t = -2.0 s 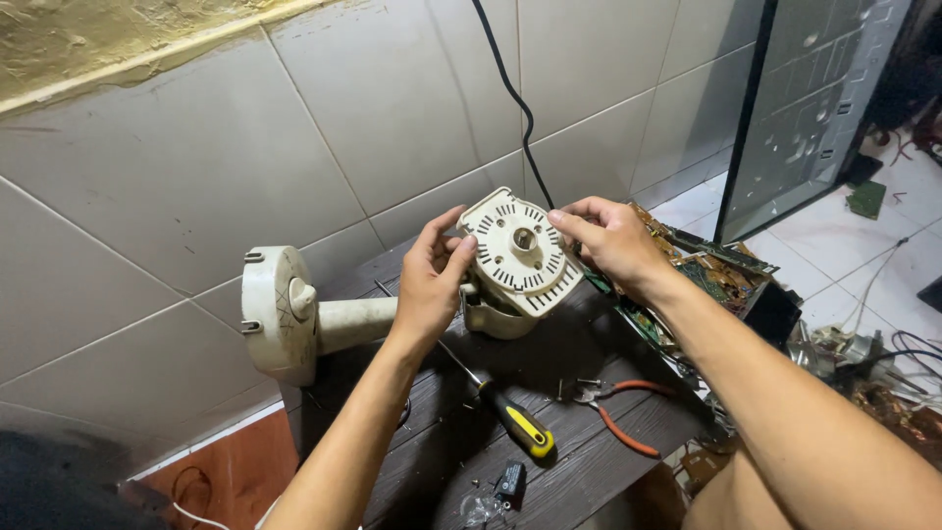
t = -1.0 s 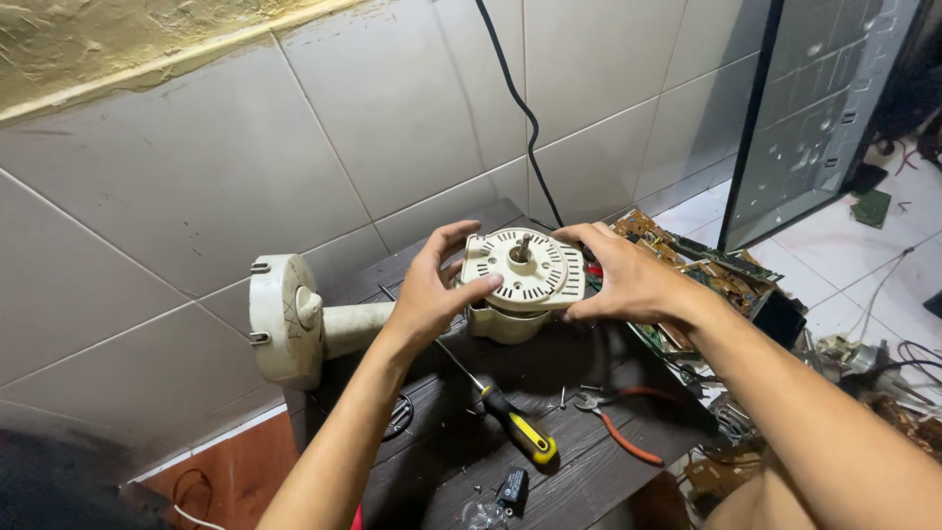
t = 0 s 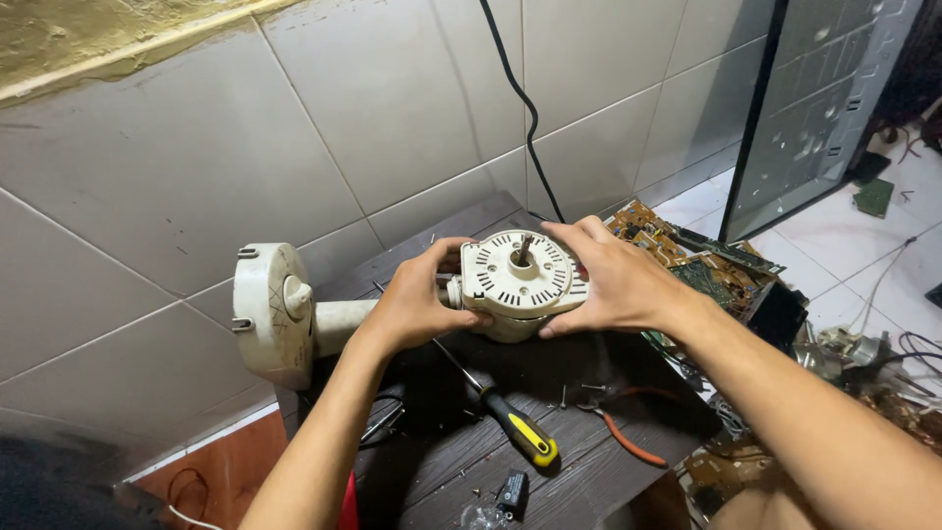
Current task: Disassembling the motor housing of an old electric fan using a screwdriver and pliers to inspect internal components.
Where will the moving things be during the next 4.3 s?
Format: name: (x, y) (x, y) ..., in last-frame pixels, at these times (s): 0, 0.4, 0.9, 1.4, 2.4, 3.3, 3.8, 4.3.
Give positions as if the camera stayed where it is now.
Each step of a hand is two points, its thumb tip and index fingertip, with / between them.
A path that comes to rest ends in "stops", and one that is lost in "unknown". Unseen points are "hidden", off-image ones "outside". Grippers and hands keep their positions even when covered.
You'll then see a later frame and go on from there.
left hand: (482, 324)/(476, 243) (487, 320)/(477, 242) (484, 320)/(479, 242) (484, 314)/(480, 238) (507, 319)/(496, 235) (493, 318)/(493, 249) (493, 331)/(452, 202) (491, 336)/(456, 208)
right hand: (553, 334)/(546, 225) (553, 329)/(542, 228) (543, 324)/(539, 232) stops

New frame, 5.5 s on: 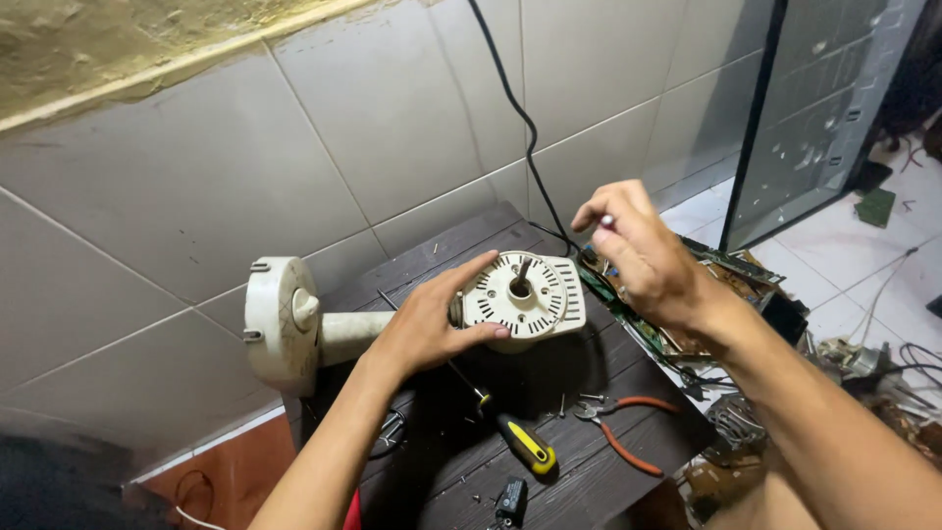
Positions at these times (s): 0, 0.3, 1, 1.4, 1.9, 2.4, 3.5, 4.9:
cream vented motor cover: (523, 296) (515, 299) (506, 297) (502, 300) (500, 301) (516, 294) (489, 295) (528, 300)
red-handled screwdriver: (605, 225) (530, 253) (528, 246) (526, 251) (514, 264) (513, 258) (505, 308) (548, 254)
left hand: (507, 333)/(496, 244) (501, 340)/(491, 253) (494, 340)/(483, 252) (492, 343)/(483, 254) (490, 341)/(483, 255) (468, 356)/(476, 245) (478, 338)/(456, 285) (452, 340)/(478, 273)
right hand: (587, 234)/(568, 216) (506, 263)/(500, 247) (505, 252)/(503, 241) (502, 255)/(502, 244) (496, 279)/(493, 258) (492, 274)/(488, 251) (468, 327)/(453, 314) (522, 256)/(537, 254)

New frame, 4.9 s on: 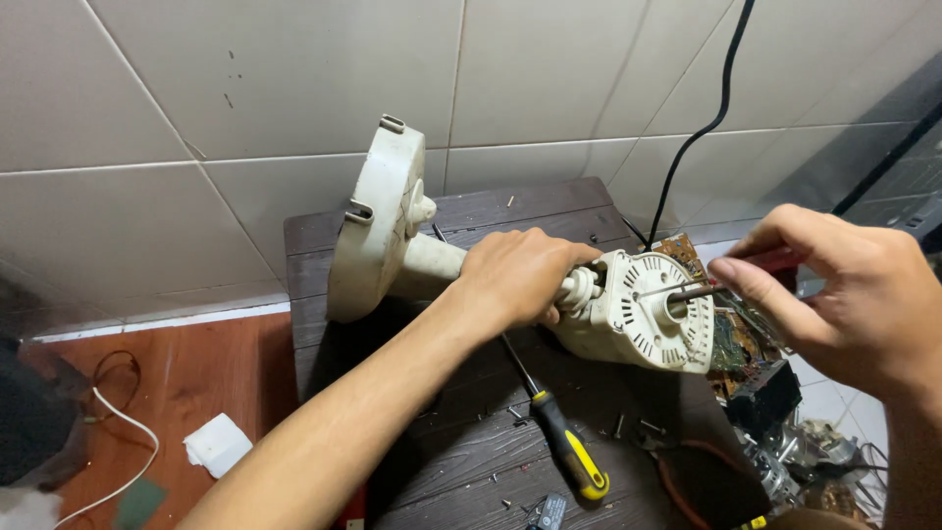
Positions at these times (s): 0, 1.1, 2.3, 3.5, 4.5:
left hand: (544, 323)/(600, 256) (539, 302)/(602, 259) (537, 314)/(606, 238) stops
right hand: (721, 264)/(738, 268) (729, 259)/(751, 236) (707, 258)/(756, 252) (708, 258)/(749, 250) (703, 275)/(743, 264)

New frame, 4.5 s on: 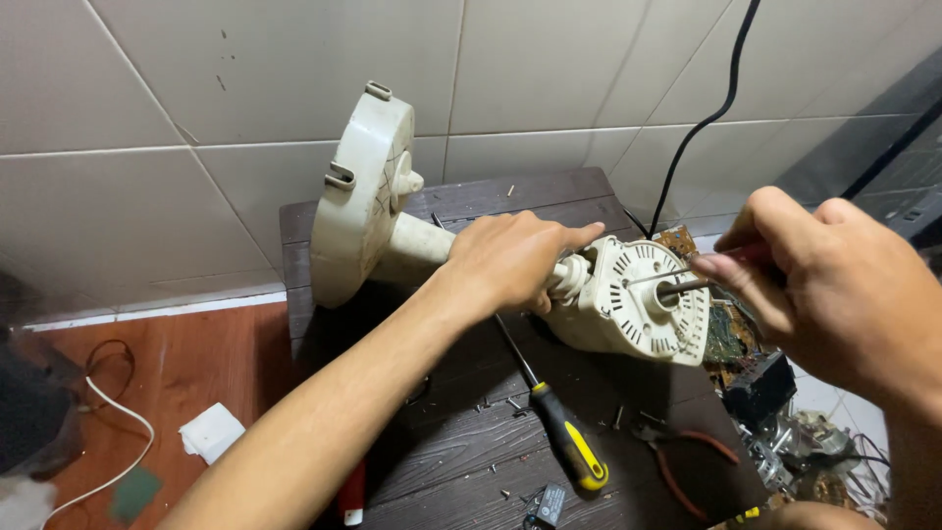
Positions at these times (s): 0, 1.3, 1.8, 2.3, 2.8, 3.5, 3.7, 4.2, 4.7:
cream electric fan body with base: (449, 253) (452, 258) (449, 260) (451, 259) (452, 263) (451, 262) (450, 263) (453, 239) (404, 365)
cream vented motor cover: (653, 300) (659, 305) (660, 307) (660, 304) (665, 310) (664, 306) (664, 305) (752, 293) (677, 320)
red-handled screwdriver: (721, 261) (734, 256) (738, 266) (744, 259) (741, 258) (756, 274) (752, 266) outside (854, 300)
left hand: (531, 309)/(602, 224) (541, 312)/(608, 230) (539, 312)/(608, 231) (541, 314)/(608, 228) (548, 318)/(614, 228) (549, 316)/(614, 228) (551, 316)/(615, 230) (611, 292)/(684, 195) (553, 357)/(594, 252)
right hand: (704, 265)/(745, 254) (716, 276)/(740, 235) (741, 281)/(756, 256) (731, 267)/(772, 260) (717, 262)/(764, 247) (728, 284)/(781, 272) (733, 278)/(769, 267) (872, 297)/outside (818, 323)/(824, 296)

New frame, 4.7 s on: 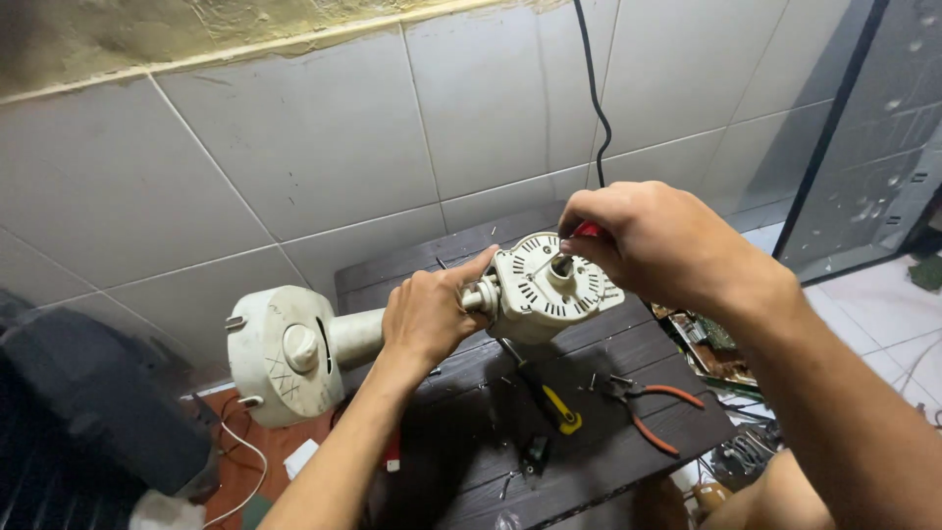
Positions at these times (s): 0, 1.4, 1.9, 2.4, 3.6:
cream electric fan body with base: (386, 331) (408, 339) (409, 341) (407, 344) (394, 342)
cream vented motor cover: (556, 280) (565, 312) (567, 316) (563, 317) (557, 311)
red-handled screwdriver: (584, 233) (575, 268) (590, 278) (586, 287) (652, 272)
left hand: (481, 318)/(493, 248) (488, 338)/(511, 283) (488, 341)/(514, 286) (485, 341)/(511, 287) (481, 347)/(496, 282)
right hand: (570, 249)/(571, 234) (576, 261)/(583, 254) (581, 268)/(618, 289) (580, 291)/(621, 299) (648, 291)/(635, 264)

